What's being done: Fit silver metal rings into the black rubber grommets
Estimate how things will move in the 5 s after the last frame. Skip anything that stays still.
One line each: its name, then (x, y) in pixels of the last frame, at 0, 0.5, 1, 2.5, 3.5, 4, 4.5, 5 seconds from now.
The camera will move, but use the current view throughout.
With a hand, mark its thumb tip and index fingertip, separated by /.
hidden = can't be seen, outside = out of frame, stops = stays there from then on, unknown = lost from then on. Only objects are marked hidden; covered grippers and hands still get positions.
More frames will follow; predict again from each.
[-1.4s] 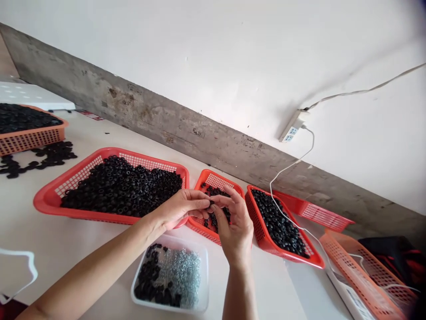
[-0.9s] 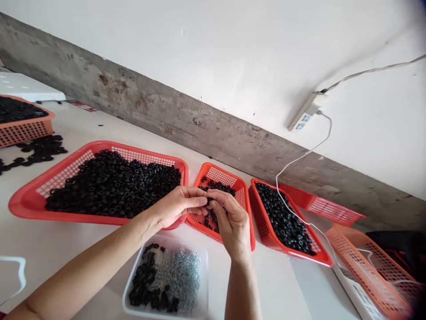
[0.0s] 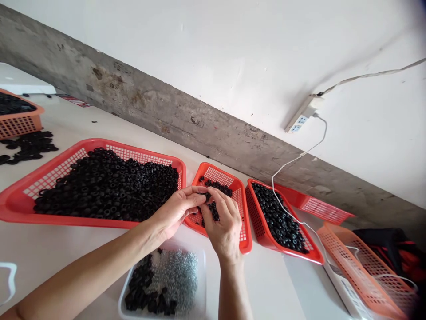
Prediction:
black rubber grommet: (208, 196) (209, 198) (210, 202) (180, 225) hidden hidden hidden hidden
left hand: (209, 197)/(210, 191) (210, 197)/(210, 203) (211, 202)/(213, 208) (180, 225)/(177, 238) (120, 271)/(129, 261) (121, 276)/(130, 264) (120, 277)/(128, 265) (150, 296)/(160, 279)
right hand: (208, 203)/(207, 188) (210, 205)/(207, 191) (212, 203)/(208, 199) (173, 229)/(173, 215) (175, 256)/(171, 263) (160, 272)/(153, 272) (147, 288)/(142, 288) (148, 291)/(152, 290)

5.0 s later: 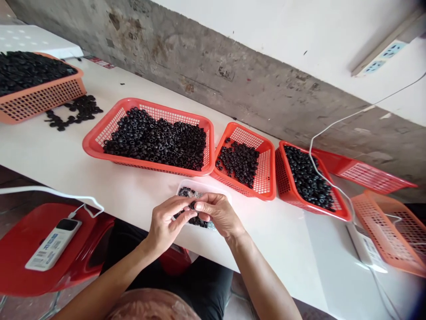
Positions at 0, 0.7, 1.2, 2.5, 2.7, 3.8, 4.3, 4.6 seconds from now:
black rubber grommet: (193, 205) (189, 203) (197, 205) (215, 209) (206, 206) (187, 210) (201, 216) (205, 214)
small silver metal ring: hidden hidden (207, 197) (217, 207) hidden hidden hidden hidden
left hand: (193, 209)/(199, 201) (189, 206)/(193, 199) (196, 206)/(199, 207) (218, 207)/(213, 207) (209, 205)/(207, 208) (184, 207)/(187, 212) (201, 212)/(203, 220) (204, 212)/(208, 217)
right hand: (193, 205)/(194, 208) (206, 206)/(202, 206) (209, 198)/(206, 198) (218, 210)/(217, 206) (213, 222)/(205, 204) (198, 194)/(196, 192) (207, 217)/(194, 209) (213, 213)/(200, 209)

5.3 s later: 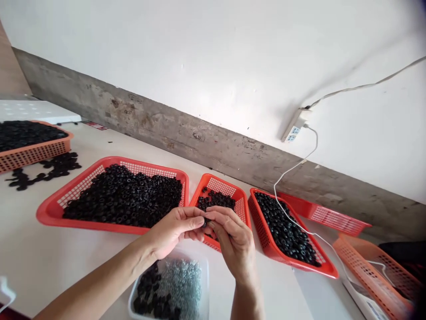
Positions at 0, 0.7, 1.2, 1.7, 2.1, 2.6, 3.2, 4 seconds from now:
black rubber grommet: (206, 220) (217, 209) (214, 207) (210, 203) (213, 202) hidden hidden hidden
left hand: (207, 219)/(209, 222) (216, 207)/(217, 208) (216, 204)/(216, 207) (214, 201)/(218, 207) (217, 205)/(219, 206) (218, 210)/(219, 208) (219, 215)/(216, 210) (220, 217)/(225, 215)
right hand: (215, 220)/(205, 216) (222, 211)/(218, 206) (221, 211)/(213, 204) (211, 209)/(209, 199) (207, 208)/(211, 198) (204, 213)/(210, 201) (202, 218)/(206, 208) (210, 215)/(214, 202)

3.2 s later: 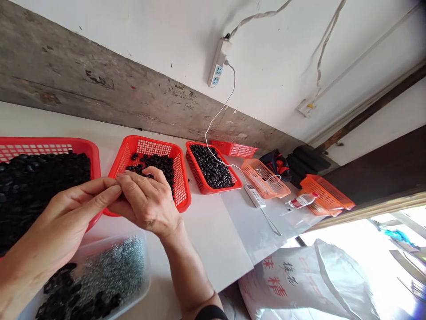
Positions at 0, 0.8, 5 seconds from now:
left hand: (123, 189)/(124, 183) (124, 192)/(137, 185) unknown
right hand: (100, 203)/(112, 185) (111, 194)/(114, 174) unknown

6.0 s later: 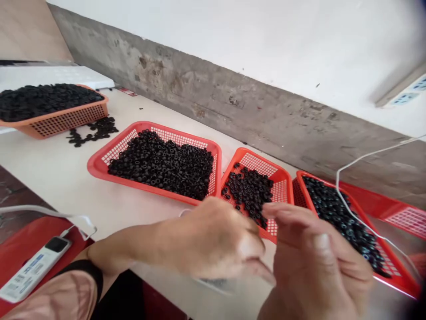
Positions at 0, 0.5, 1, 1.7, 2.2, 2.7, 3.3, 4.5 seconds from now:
left hand: (276, 279)/(246, 257) (261, 189)/(215, 215) (259, 192)/(234, 198) (244, 216)/(238, 225) (212, 221)/(204, 223) (199, 258)/(194, 259) (189, 194)/(193, 193) (190, 210)/(195, 209)
right hand: (314, 233)/(288, 219) (243, 234)/(237, 235) (204, 224)/(191, 228) (211, 247)/(209, 246) (254, 301)/(253, 289) (251, 302)/(249, 286) (256, 303)/(258, 297) (151, 148)/(154, 137)

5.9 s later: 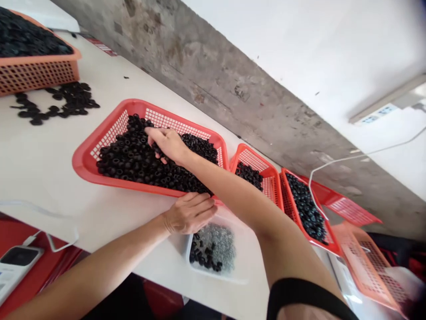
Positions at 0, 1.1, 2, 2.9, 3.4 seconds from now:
handful of black rubber grommets: (158, 149) (206, 253) hidden hidden hidden
handful of black rubber grommets: hidden hidden hidden (161, 143) (238, 240)
right hand: (143, 125)/(149, 143) (208, 243)/(203, 233) (122, 161)/(131, 152) (151, 125)/(156, 136) (227, 216)/(237, 238)

